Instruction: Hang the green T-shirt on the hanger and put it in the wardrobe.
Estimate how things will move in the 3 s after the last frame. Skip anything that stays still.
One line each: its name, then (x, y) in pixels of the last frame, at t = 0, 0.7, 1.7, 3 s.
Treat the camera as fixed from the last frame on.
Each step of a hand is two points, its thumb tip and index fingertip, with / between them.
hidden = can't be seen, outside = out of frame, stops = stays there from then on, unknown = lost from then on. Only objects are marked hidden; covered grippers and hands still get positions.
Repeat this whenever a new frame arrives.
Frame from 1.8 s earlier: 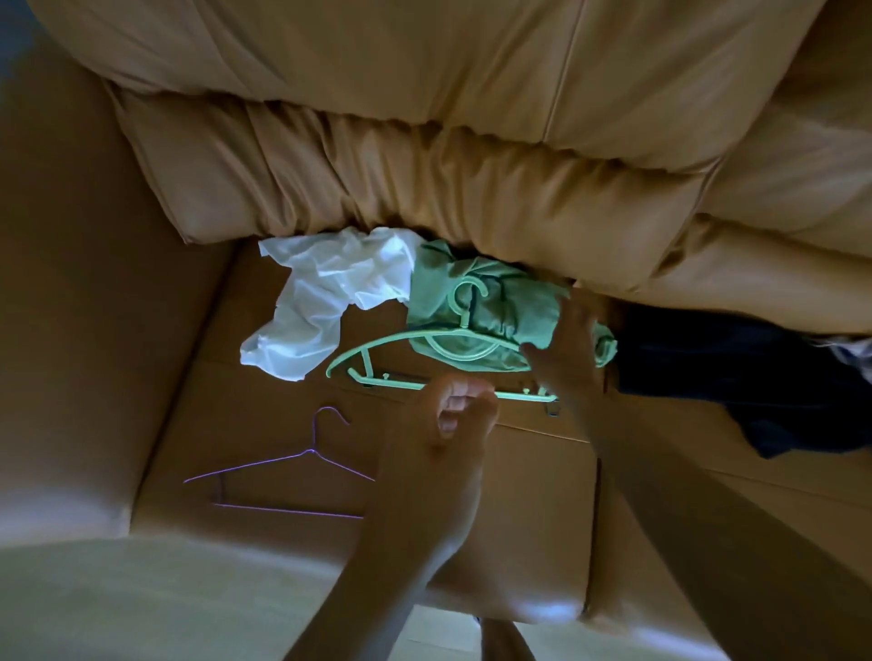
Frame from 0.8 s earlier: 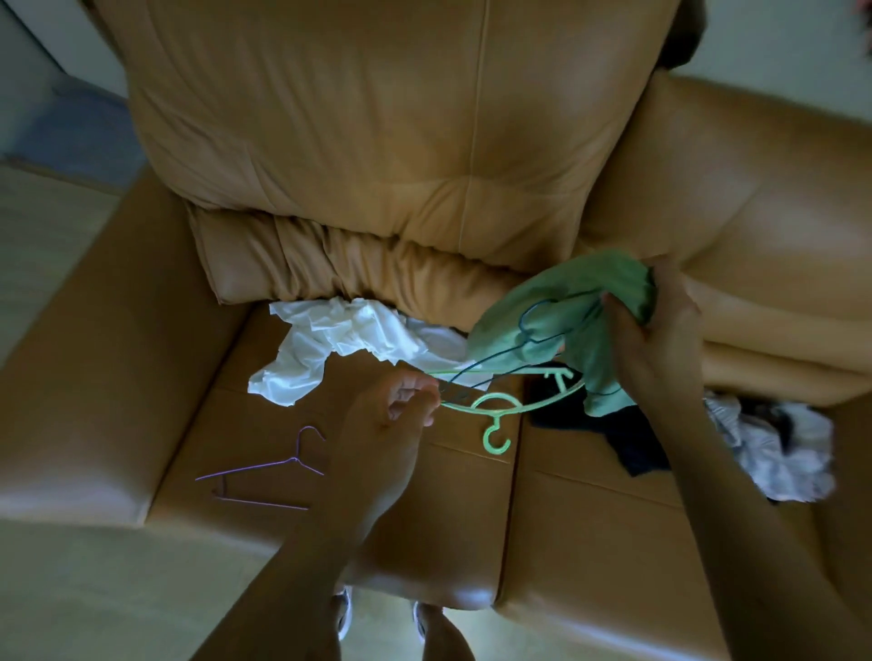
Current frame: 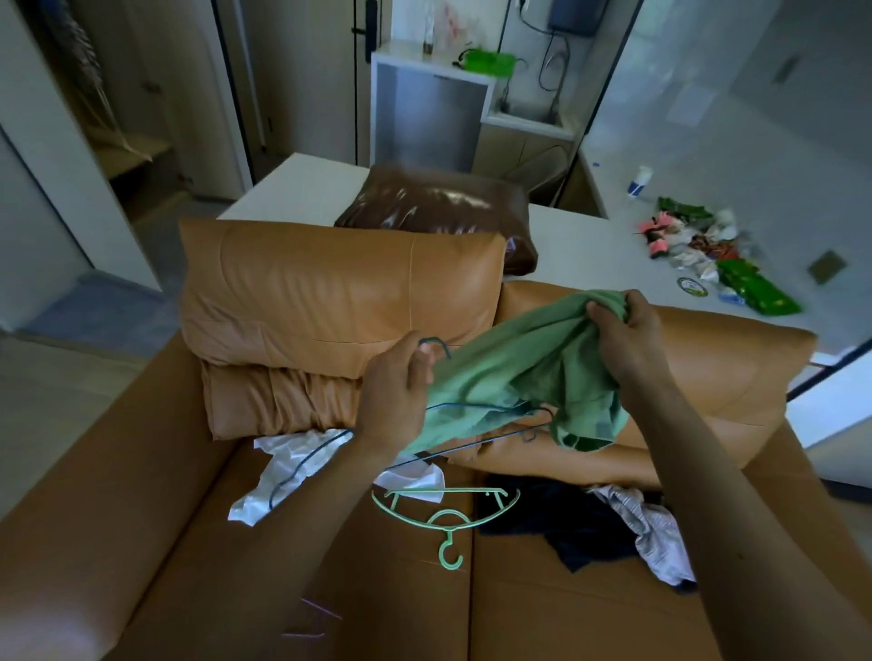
green T-shirt: (531, 371) (523, 371) (355, 346) (393, 345)
dark wire hanger: (416, 423) (345, 486) stops
left hand: (421, 340)/(422, 372) (532, 373)/(516, 333) (403, 146)/(431, 187) (466, 246)/(439, 84)
right hand: (590, 299)/(596, 311) (562, 280)/(545, 284) (409, 212)/(416, 200) (429, 99)/(408, 102)

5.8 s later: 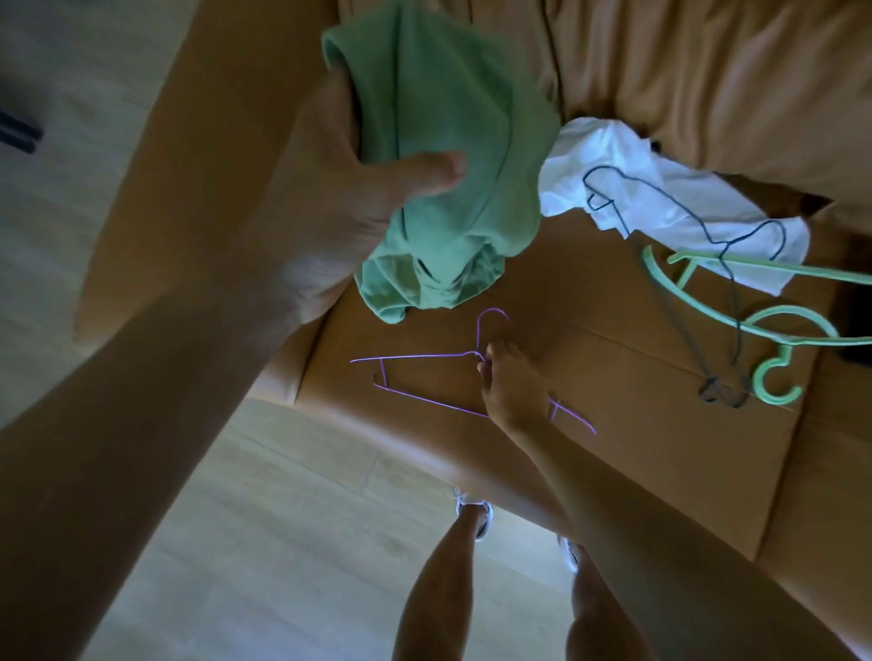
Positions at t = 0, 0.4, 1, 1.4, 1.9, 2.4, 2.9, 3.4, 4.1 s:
purple wire hanger: (473, 375) (585, 389) hidden hidden hidden hidden hidden hidden hidden
right hand: (487, 363)/(492, 358) (573, 366)/(567, 372) unknown

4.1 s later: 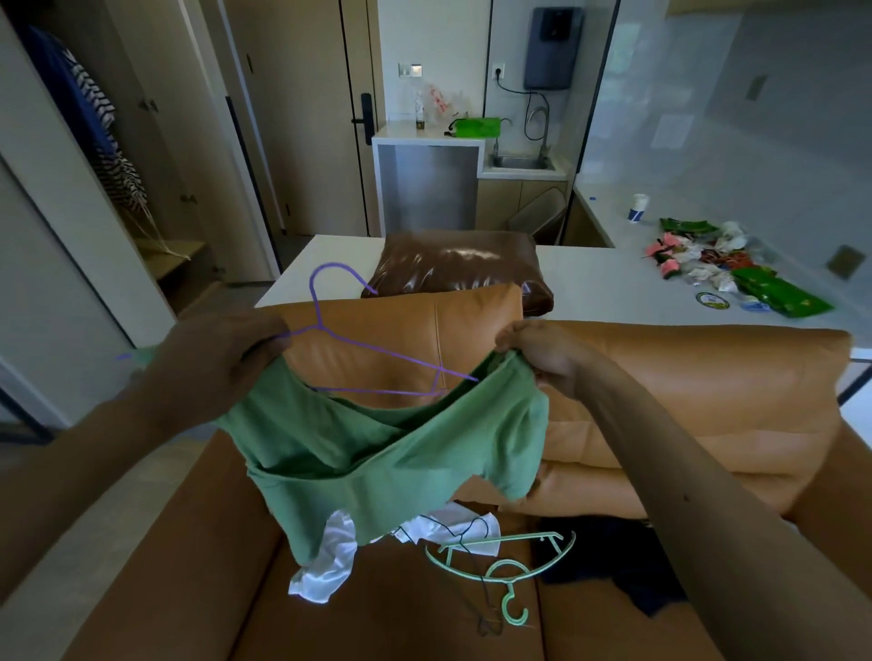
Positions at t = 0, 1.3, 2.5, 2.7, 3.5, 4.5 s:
green T-shirt: (381, 457) (393, 437) (451, 475) (422, 496) outside outside
purple wire hanger: (327, 352) (341, 279) (422, 258) (375, 291) outside outside
left hand: (286, 338)/(285, 344) (306, 267)/(299, 287) (270, 288)/(265, 311) (267, 324)/(253, 354) outside outside
right hand: (499, 348)/(498, 350) (532, 312)/(531, 325) (538, 229)/(542, 271) (478, 250)/(486, 284) outside outside

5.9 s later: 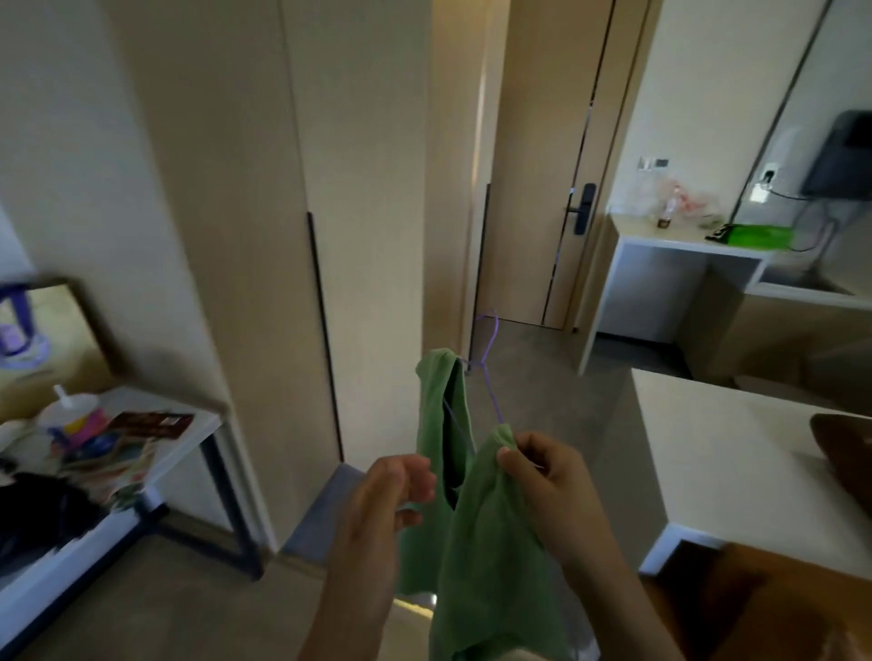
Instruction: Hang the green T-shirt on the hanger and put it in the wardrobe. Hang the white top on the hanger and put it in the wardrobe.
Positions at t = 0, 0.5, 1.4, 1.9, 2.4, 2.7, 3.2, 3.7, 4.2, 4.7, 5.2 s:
green T-shirt: (484, 538) (501, 346) (471, 222) (413, 178) (351, 143) (336, 141) (335, 146) (366, 122) hidden hidden hidden
purple wire hanger: (482, 382) (495, 259) (460, 177) (403, 133) (343, 81) (324, 76) (322, 86) (359, 91) hidden hidden hidden
left hand: (409, 448)/(424, 470) (455, 299)/(467, 305) (455, 204)/(460, 205) (399, 156)/(404, 158) (357, 107)/(361, 111) (349, 103)/(352, 106) (348, 113)/(351, 117) (368, 129)/(363, 130) (455, 160)/(443, 164) (549, 204)/(541, 209) (590, 273)/(582, 289)
right hand: (503, 451)/(491, 462) (511, 295)/(504, 299) (472, 199)/(473, 202) (410, 149)/(413, 156) (341, 89)/(342, 96) (322, 89)/(323, 94) (318, 98)/(318, 109) (356, 119)/(351, 125) (428, 164)/(424, 166) (528, 215)/(526, 217) (561, 304)/(560, 304)

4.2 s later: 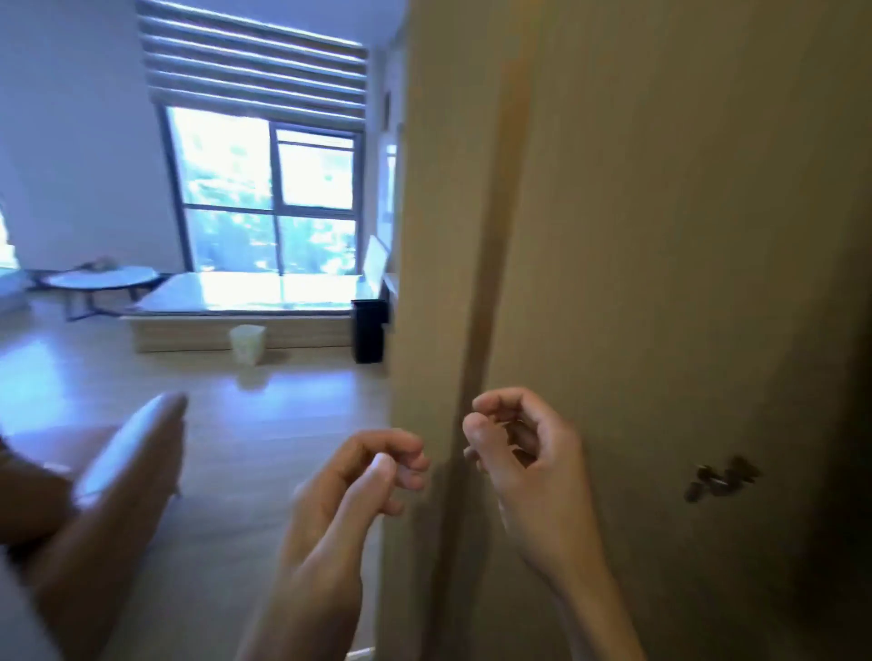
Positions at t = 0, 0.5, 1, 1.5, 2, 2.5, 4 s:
left hand: (382, 472)/(424, 453) outside (9, 395)/(39, 404) (117, 320)/(133, 326) (189, 273)/(194, 278) (204, 252)/(212, 255) outside
right hand: (467, 422)/(471, 414) (87, 393)/(96, 394) (107, 377)/(109, 378) (159, 327)/(160, 326) (211, 285)/(211, 286) (221, 260)/(222, 261) outside

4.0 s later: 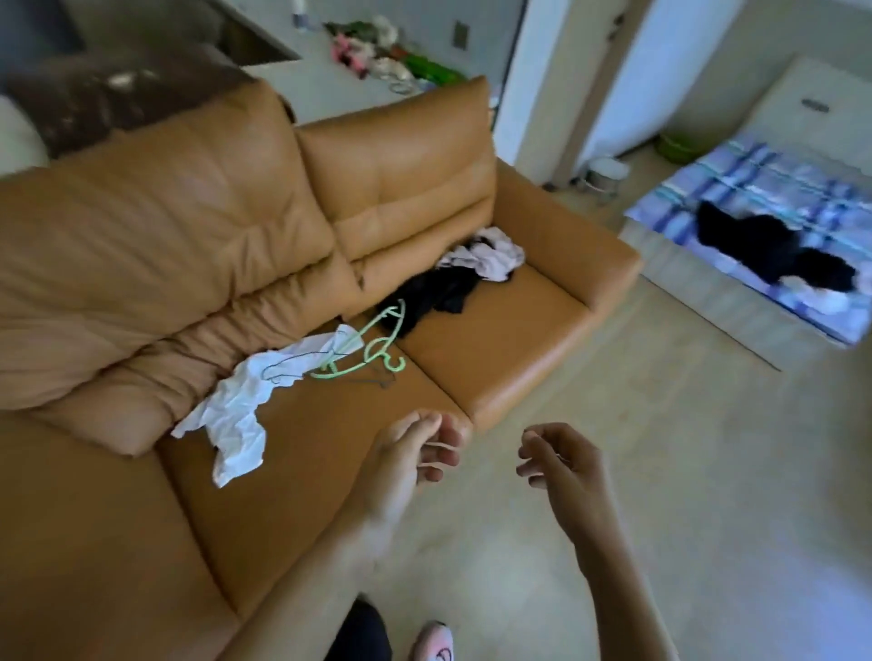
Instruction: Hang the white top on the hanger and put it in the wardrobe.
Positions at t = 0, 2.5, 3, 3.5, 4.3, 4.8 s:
white top: (252, 395) (208, 242) (272, 128) (269, 103) (243, 87) (290, 70)
left hand: (441, 415)/(459, 427) (186, 183)/(149, 193) outside/(183, 19) outside outside outside
right hand: (528, 437)/(521, 442) (221, 216)/(218, 220) (216, 50)/(195, 31) outside outside outside

